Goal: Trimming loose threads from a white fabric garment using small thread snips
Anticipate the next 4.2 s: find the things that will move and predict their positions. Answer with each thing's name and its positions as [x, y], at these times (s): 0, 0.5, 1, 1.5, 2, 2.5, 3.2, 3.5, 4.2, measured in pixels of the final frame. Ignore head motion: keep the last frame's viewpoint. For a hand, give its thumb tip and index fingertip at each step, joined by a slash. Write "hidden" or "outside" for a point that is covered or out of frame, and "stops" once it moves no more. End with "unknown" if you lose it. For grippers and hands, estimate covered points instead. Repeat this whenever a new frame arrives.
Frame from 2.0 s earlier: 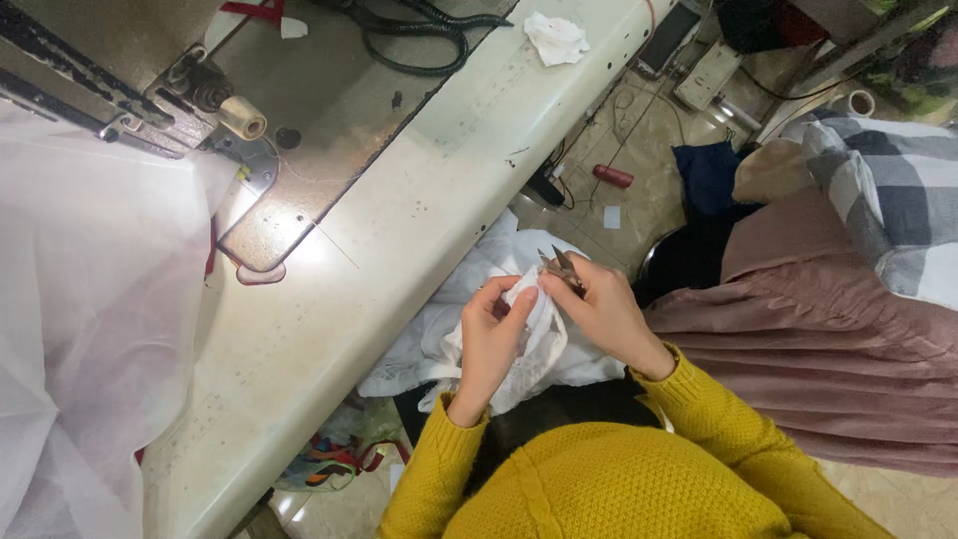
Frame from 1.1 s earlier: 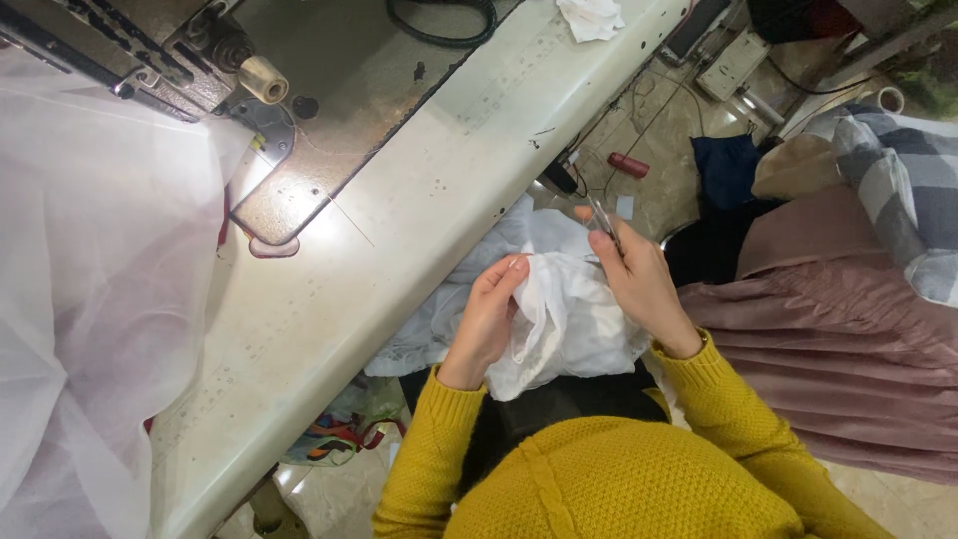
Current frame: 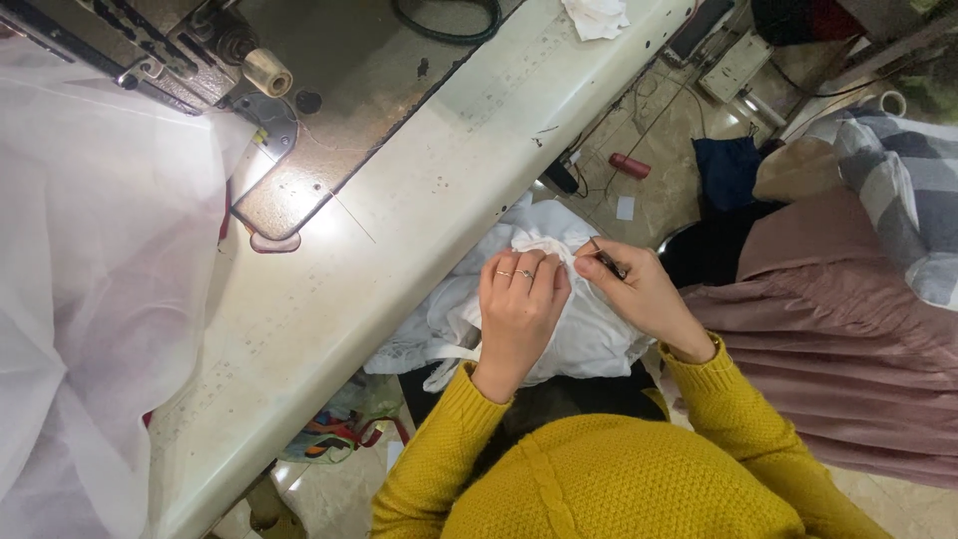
small metal thread snips: [608, 260] [659, 240] [584, 275] [582, 275] [582, 275] [582, 275] [594, 261] [609, 263] [699, 231]
left hand: [556, 264]/[556, 264] [546, 260]/[547, 261] [547, 259]/[549, 259] [546, 259]/[549, 262] [550, 261]/[549, 265] [553, 263]/[553, 269] [570, 274]/[567, 280] [559, 268]/[557, 272] [557, 268]/[560, 270]
right hand: [572, 261]/[567, 262] [649, 251]/[648, 220] [586, 290]/[570, 240] [583, 292]/[565, 241] [584, 291]/[568, 242] [585, 287]/[566, 246] [598, 273]/[582, 259] [600, 273]/[593, 233] [677, 212]/[665, 227]

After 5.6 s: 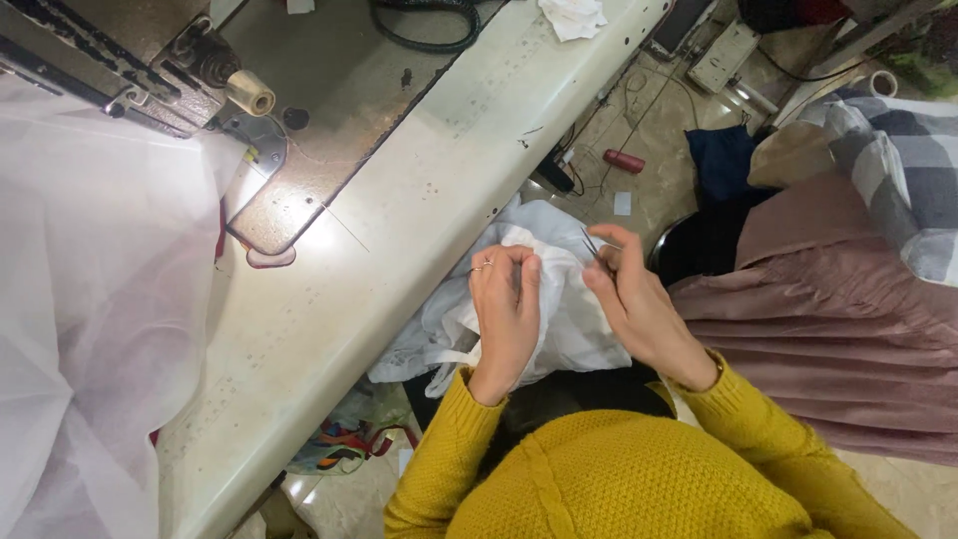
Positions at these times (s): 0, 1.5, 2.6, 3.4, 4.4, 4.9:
white fabric garment: [531, 299] [525, 302] [533, 302] [529, 303] [546, 289] [552, 283]
small metal thread snips: [600, 255] [575, 263] [572, 285] [602, 249] [593, 273] [600, 257]
left hand: [532, 260]/[531, 268] [544, 263]/[541, 273] [535, 261]/[540, 272] [565, 275]/[551, 273] [562, 268]/[553, 266] [582, 276]/[561, 278]
right hand: [593, 270]/[592, 236] [572, 274]/[568, 249] [571, 293]/[566, 249] [581, 248]/[573, 254] [563, 273]/[571, 269] [581, 258]/[583, 264]

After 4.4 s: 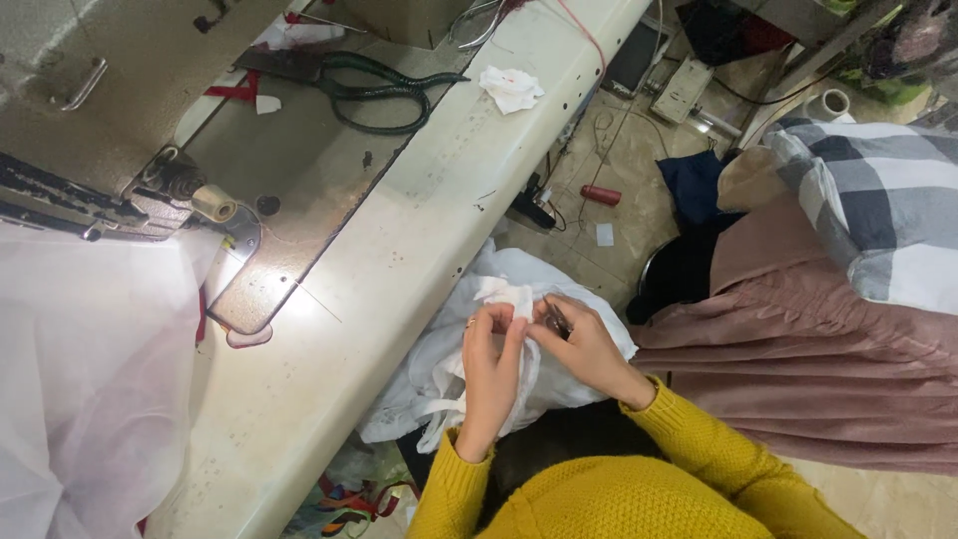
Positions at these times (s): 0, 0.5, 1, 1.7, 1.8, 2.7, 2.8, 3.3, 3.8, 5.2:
white fabric garment: [512, 341] [516, 335] [522, 330] [488, 338] [488, 338] [490, 337] [491, 337] [491, 338] stops
small metal thread snips: [557, 320] [560, 306] [570, 301] [531, 276] [544, 284] [521, 313] [528, 310] [512, 311] [515, 312] [535, 306]
left hand: [522, 322]/[514, 320] [542, 328]/[524, 330] [516, 306]/[520, 307] [478, 306]/[483, 304] [480, 306]/[484, 306] [479, 309]/[487, 309] [480, 308]/[487, 310] [480, 308]/[489, 309] [481, 309]/[489, 309] [497, 318]/[494, 313]
right hand: [529, 323]/[536, 318] [541, 308]/[545, 313] [540, 305]/[547, 304] [520, 279]/[520, 262] [532, 287]/[534, 265] [523, 322]/[516, 302] [527, 317]/[522, 299] [513, 324]/[505, 294] [515, 323]/[505, 295] [516, 310]/[522, 308]

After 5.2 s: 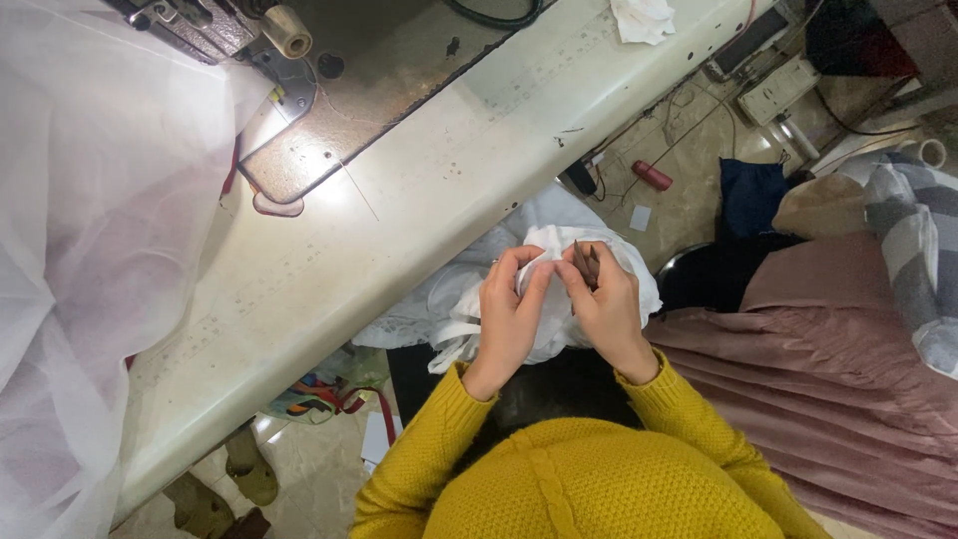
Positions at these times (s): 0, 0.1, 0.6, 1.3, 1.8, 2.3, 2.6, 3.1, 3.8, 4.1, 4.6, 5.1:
small metal thread snips: [585, 265] [584, 266] [589, 245] [563, 268] [562, 264] [584, 268] [578, 275] [591, 299] [558, 283] [548, 273] stops
left hand: [547, 265]/[544, 259] [545, 265]/[544, 259] [530, 254]/[535, 250] [527, 249]/[538, 247] [530, 252]/[541, 248] [549, 277]/[546, 266] [536, 271]/[530, 264] [513, 307]/[516, 313] [519, 256]/[524, 256] [519, 257]/[523, 254] [520, 259]/[524, 257] [526, 264]/[530, 263]
right hand: [564, 263]/[570, 263] [563, 262]/[569, 264] [571, 243]/[573, 246] [560, 274]/[558, 244] [561, 273]/[555, 243] [569, 262]/[575, 241] [548, 274]/[559, 270] [565, 300]/[559, 287] [561, 289]/[549, 249] [546, 281]/[538, 245] stops

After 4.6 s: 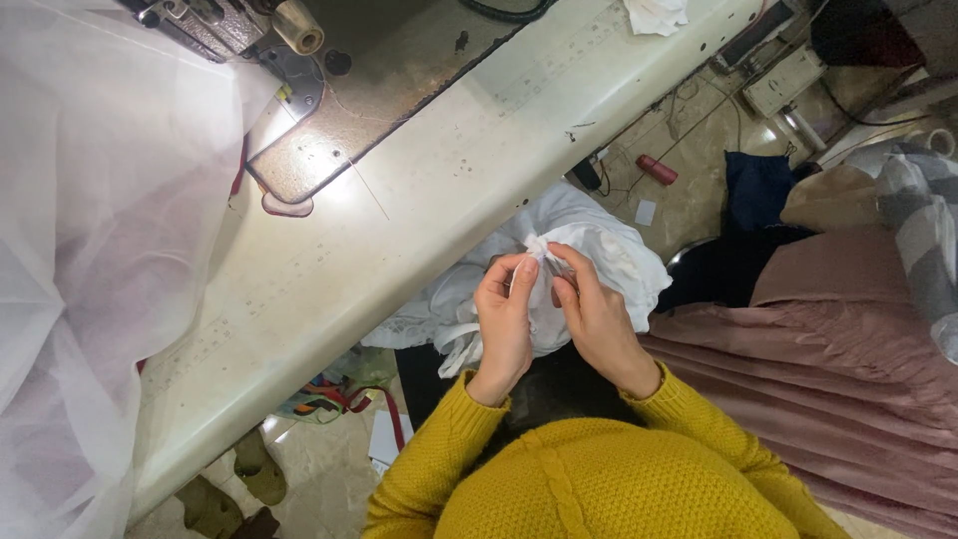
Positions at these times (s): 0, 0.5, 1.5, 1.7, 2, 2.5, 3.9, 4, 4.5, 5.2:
small metal thread snips: [561, 269] [560, 267] [579, 262] [575, 270] [594, 250] [581, 268] [559, 266] stops
right hand: [557, 279]/[549, 242] [558, 273]/[549, 247] [562, 259]/[563, 250] [554, 267]/[558, 261] [575, 245]/[572, 253] [569, 266]/[571, 230] [558, 279]/[552, 252] stops

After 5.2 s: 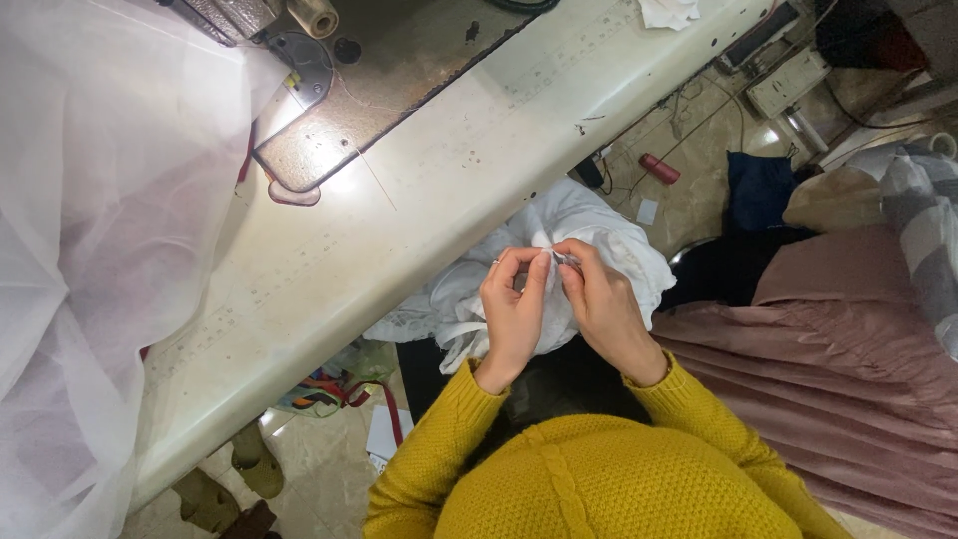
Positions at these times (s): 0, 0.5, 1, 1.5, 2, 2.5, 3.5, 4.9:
small metal thread snips: [567, 260] [571, 261] [564, 261] [565, 260] [585, 251] [590, 255] [593, 261] [573, 268]
left hand: [544, 253]/[549, 256] [546, 257]/[552, 262] [542, 252]/[547, 249] [543, 252]/[549, 252] [559, 266]/[563, 268] [551, 255]/[556, 255] [566, 267]/[566, 273] [552, 257]/[551, 260]
right hand: [563, 267]/[555, 247] [569, 270]/[562, 254] [561, 270]/[558, 251] [559, 270]/[559, 249] [589, 250]/[575, 257] [570, 253]/[573, 251] [574, 259]/[577, 256] [571, 268]/[557, 281]

